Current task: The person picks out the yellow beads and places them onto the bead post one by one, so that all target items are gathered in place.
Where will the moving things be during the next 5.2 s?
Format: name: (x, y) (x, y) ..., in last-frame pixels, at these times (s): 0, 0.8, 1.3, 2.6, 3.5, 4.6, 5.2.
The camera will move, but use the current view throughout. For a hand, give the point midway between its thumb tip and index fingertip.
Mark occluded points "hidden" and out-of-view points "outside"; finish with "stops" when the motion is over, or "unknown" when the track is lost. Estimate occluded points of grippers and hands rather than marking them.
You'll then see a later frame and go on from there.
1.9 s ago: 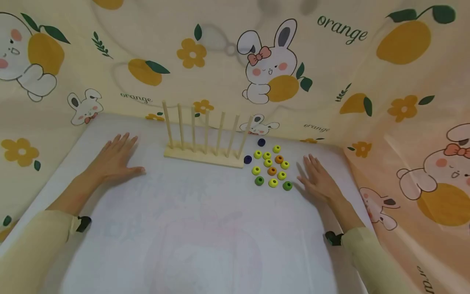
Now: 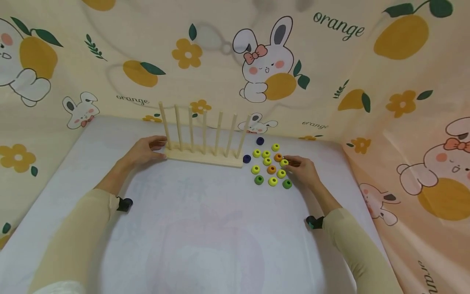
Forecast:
yellow bead: (284, 163) (291, 159) (290, 151) (278, 129) (262, 110) (228, 99) (209, 97)
right hand: (288, 162) (295, 160) (293, 150) (282, 129) (267, 110) (232, 99) (214, 97)

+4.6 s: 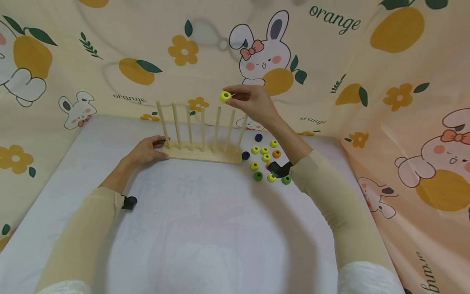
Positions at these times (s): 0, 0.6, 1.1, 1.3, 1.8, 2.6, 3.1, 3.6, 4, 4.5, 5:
yellow bead: (225, 96) (206, 94) (190, 93) (184, 92) (168, 92) (157, 97) (157, 103) (169, 147) stops
right hand: (230, 96) (211, 94) (194, 94) (189, 92) (174, 92) (163, 98) (163, 103) (166, 99) (172, 90) (196, 88) (229, 88)

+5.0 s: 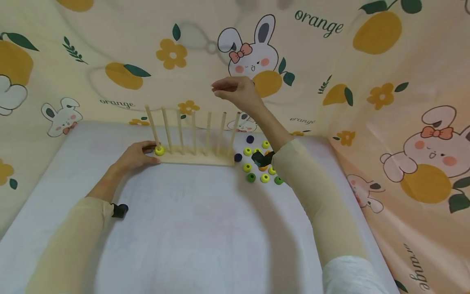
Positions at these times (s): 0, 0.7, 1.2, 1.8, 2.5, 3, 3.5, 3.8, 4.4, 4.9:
yellow bead: (266, 144) (266, 144) (266, 144) (266, 144) (266, 144) (265, 144) (266, 143) (266, 141) (266, 134) (261, 127)
right hand: (219, 91) (250, 104) (263, 118) (269, 131) (275, 141) (272, 143) (271, 143) (272, 140) (271, 133) (266, 127)

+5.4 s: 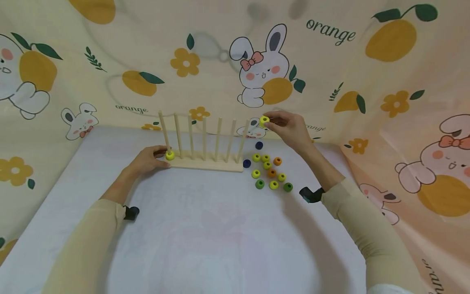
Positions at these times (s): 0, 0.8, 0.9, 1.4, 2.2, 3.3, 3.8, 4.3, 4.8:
yellow bead: (264, 121) (245, 109) (240, 109) (218, 107) (192, 103) (165, 103) (158, 107) (158, 110) (169, 151)
right hand: (268, 121) (249, 109) (245, 109) (223, 108) (196, 103) (171, 103) (163, 107) (164, 111) (165, 106)

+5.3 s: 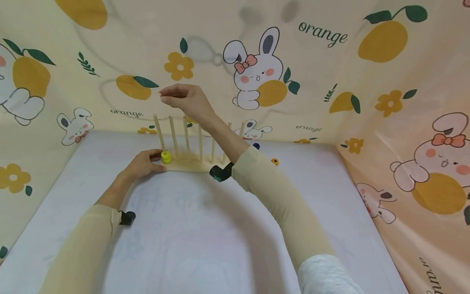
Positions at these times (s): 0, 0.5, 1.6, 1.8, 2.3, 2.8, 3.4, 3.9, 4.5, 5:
right hand: (167, 97) (194, 94) (240, 103) (247, 108) (262, 124) (274, 141) (282, 162) (287, 171) (283, 177) (281, 177)

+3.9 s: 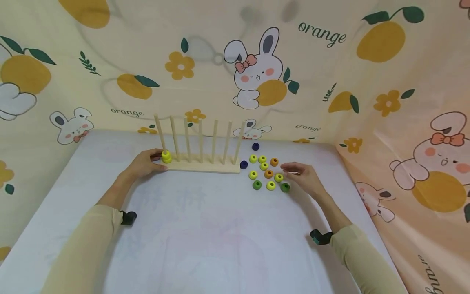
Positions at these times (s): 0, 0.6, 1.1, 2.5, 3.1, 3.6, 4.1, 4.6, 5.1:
yellow bead: (278, 177) (278, 178) (277, 177) (278, 163) (277, 152) (271, 143) (261, 127) (252, 120) (236, 113)
right hand: (287, 170) (283, 176) (281, 176) (283, 162) (281, 151) (275, 142) (265, 128) (256, 119) (241, 113)

